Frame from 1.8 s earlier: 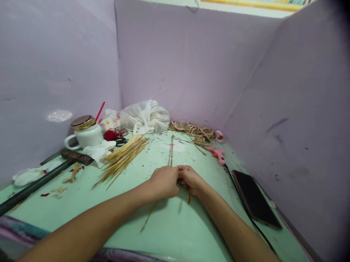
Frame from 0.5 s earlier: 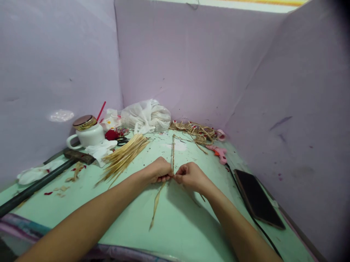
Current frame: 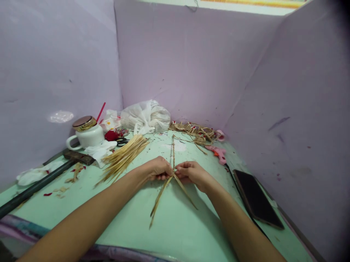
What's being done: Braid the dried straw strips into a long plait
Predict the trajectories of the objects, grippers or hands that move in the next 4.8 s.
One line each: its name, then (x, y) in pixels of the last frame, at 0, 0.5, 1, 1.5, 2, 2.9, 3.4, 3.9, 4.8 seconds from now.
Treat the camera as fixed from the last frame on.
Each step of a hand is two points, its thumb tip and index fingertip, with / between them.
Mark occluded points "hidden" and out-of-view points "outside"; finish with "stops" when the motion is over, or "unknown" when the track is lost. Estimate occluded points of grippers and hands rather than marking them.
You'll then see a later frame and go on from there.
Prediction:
left hand: (171, 175)/(171, 176) (166, 178)/(165, 179) (171, 176)/(171, 178) (167, 175)/(167, 176) (168, 177)/(168, 176) (168, 176)/(165, 175) (167, 176)/(166, 177) (172, 186)/(171, 189) (169, 177)/(167, 179)
right hand: (175, 169)/(176, 171) (172, 175)/(174, 177) (169, 175)/(173, 178) (170, 175)/(173, 180) (172, 179)/(173, 180) (175, 171)/(174, 171) (171, 176)/(173, 177) (172, 177)/(172, 175) (173, 179)/(173, 177)

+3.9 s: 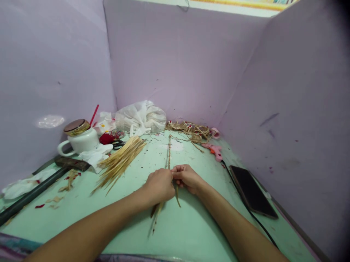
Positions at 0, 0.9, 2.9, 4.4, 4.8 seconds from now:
dried straw strip: hidden hidden (153, 151) (193, 190) (196, 193)
left hand: (172, 187)/(171, 190) (169, 178)/(167, 180) unknown
right hand: (171, 178)/(171, 176) (173, 180)/(173, 178) (152, 143)/(153, 143) (180, 177)/(175, 177) (177, 180)/(176, 182)

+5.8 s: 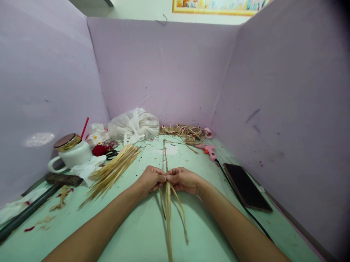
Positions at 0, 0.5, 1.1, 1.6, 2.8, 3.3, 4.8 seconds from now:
dried straw strip: (169, 221) (166, 223) (163, 224) (157, 225) (158, 224) (156, 224) (140, 224)
left hand: (168, 179)/(168, 182) (167, 181)/(166, 184) (164, 183)/(166, 184) (163, 184)/(164, 186) (163, 184)/(160, 188) (167, 186)/(169, 184) (165, 181)/(165, 181)

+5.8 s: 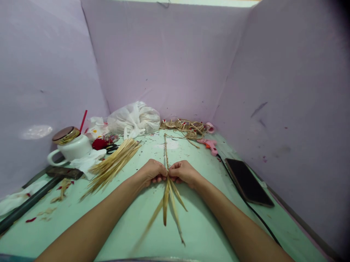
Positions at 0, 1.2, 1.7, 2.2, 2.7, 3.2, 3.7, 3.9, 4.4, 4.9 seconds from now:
dried straw strip: (151, 221) (184, 219) (187, 219) (186, 218) (178, 220) (164, 219) (135, 207) (140, 200) (138, 197) (139, 203)
left hand: (167, 174)/(167, 175) (167, 177)/(168, 175) (167, 179)/(168, 174) (169, 175)/(168, 176) (166, 174)/(166, 177) (166, 178)/(160, 181) (158, 177)/(161, 179) (164, 178)/(164, 180) (166, 174)/(160, 176) (166, 176)/(166, 176)

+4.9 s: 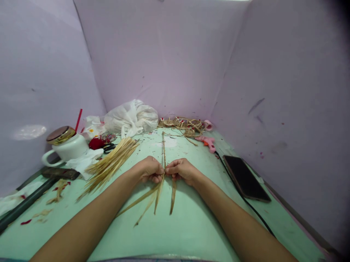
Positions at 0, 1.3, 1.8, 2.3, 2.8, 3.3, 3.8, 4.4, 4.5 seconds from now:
dried straw strip: (137, 202) (184, 215) (187, 217) (185, 212) (198, 202) (200, 205) (205, 203) stops
left hand: (164, 174)/(164, 174) (166, 171)/(162, 172) (165, 173)/(162, 173) (165, 171)/(163, 172) (163, 173)/(162, 173) (161, 174)/(161, 177) (164, 181)/(164, 187) (142, 165)/(143, 166) (133, 153)/(133, 153)
right hand: (166, 171)/(167, 170) (167, 171)/(168, 170) (171, 178)/(171, 180) (167, 170)/(169, 173) (165, 172)/(165, 173) (164, 174)/(165, 176) stops

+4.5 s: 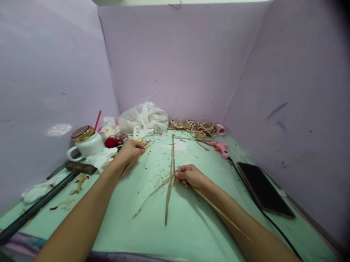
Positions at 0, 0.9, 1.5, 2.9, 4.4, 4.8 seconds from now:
dried straw strip: hidden (142, 187) (149, 191) (176, 218) (208, 222) (204, 222)
left hand: (145, 153)/(145, 153) (154, 176)/(152, 178) (171, 177)/(170, 182) (177, 174)/(172, 176) (175, 177)/(172, 179) (177, 177)/(174, 179)
right hand: (175, 175)/(176, 178) (175, 175)/(176, 178) (176, 177)/(176, 178) (176, 174)/(176, 176) (176, 178)/(177, 177) (181, 179)/(182, 181)

